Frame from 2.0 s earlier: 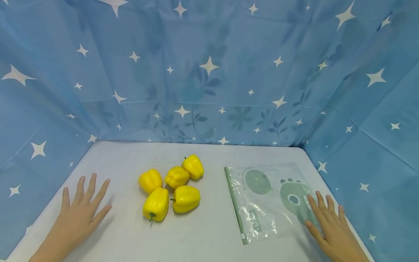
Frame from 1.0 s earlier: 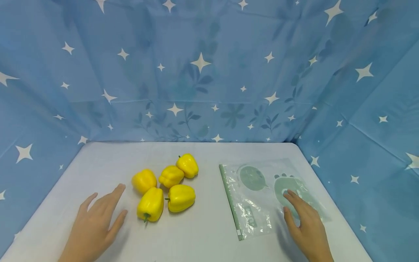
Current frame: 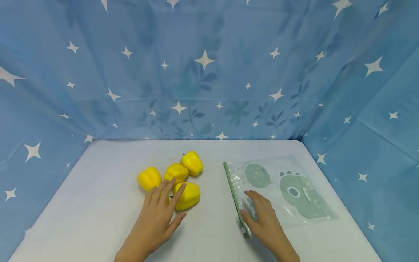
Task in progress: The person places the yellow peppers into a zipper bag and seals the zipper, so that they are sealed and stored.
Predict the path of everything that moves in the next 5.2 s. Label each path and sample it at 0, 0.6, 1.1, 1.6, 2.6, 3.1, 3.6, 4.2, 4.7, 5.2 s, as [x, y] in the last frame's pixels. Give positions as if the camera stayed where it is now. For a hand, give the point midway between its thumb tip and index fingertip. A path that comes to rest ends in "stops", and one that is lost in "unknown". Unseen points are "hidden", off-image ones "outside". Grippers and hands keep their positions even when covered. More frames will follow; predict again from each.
yellow bell pepper: [187, 196] [187, 196] [186, 195] [188, 196] [198, 199] [211, 197] [219, 195] [226, 198] [229, 196] [236, 190]
left hand: [187, 201] [192, 203] [190, 202] [191, 203] [201, 204] [214, 199] [222, 195] [229, 198] [232, 197] [237, 191]
right hand: [245, 202] [240, 211] [241, 213] [244, 211] [245, 212] [247, 211] [246, 210] [249, 203] stops

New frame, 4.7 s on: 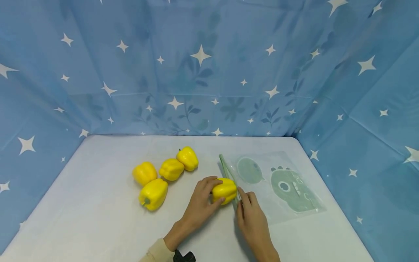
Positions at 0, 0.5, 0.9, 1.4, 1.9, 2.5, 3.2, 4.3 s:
yellow bell pepper: [224, 191] [231, 186] [233, 181] [235, 182] [239, 183] stops
left hand: [227, 192] [232, 186] [231, 180] [234, 182] [234, 185] [233, 184] [233, 186] [229, 185]

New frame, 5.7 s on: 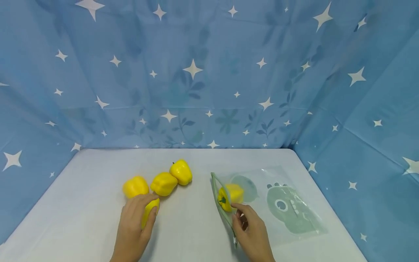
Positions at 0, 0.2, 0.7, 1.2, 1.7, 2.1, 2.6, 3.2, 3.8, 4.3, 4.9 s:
yellow bell pepper: [147, 210] [147, 209] [146, 211] [147, 211] [147, 213] [149, 214] [168, 216] [196, 208] [209, 203] [212, 199] [216, 199]
left hand: [162, 202] [152, 200] [148, 203] [150, 207] [153, 213] [155, 215] [173, 216] [199, 209] [212, 202] [211, 198] [217, 199]

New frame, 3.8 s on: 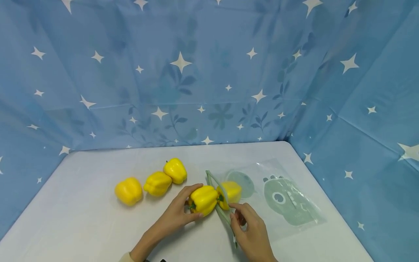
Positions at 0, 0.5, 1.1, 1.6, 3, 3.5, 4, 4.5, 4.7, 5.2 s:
yellow bell pepper: [204, 201] [207, 197] [211, 197] [216, 194] [225, 191] [230, 187] [233, 185] stops
left hand: [206, 200] [206, 196] [212, 197] [216, 194] [220, 195] [223, 197] [228, 206] [220, 199] [211, 191] [188, 175]

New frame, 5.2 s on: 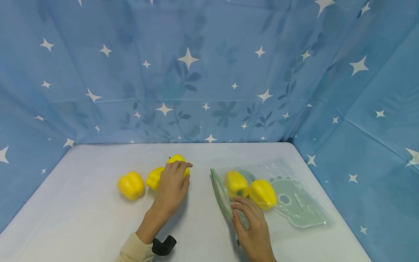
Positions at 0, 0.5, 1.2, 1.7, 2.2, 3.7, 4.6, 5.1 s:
yellow bell pepper: [157, 179] [157, 179] [161, 179] [161, 180] [164, 183] [189, 195] [204, 194] [209, 195]
left hand: [192, 172] [173, 171] [164, 175] [166, 179] [168, 182] [191, 191] [206, 191] [213, 191]

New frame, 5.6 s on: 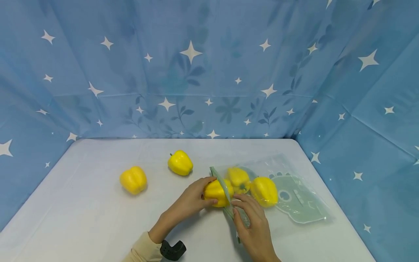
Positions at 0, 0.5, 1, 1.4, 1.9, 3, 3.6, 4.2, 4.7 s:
yellow bell pepper: [218, 193] [227, 192] [234, 192] [236, 192] [242, 191] [252, 192] stops
left hand: [220, 190] [222, 192] [227, 197] [229, 200] [229, 199] [227, 206] [224, 197] [205, 179] [186, 167]

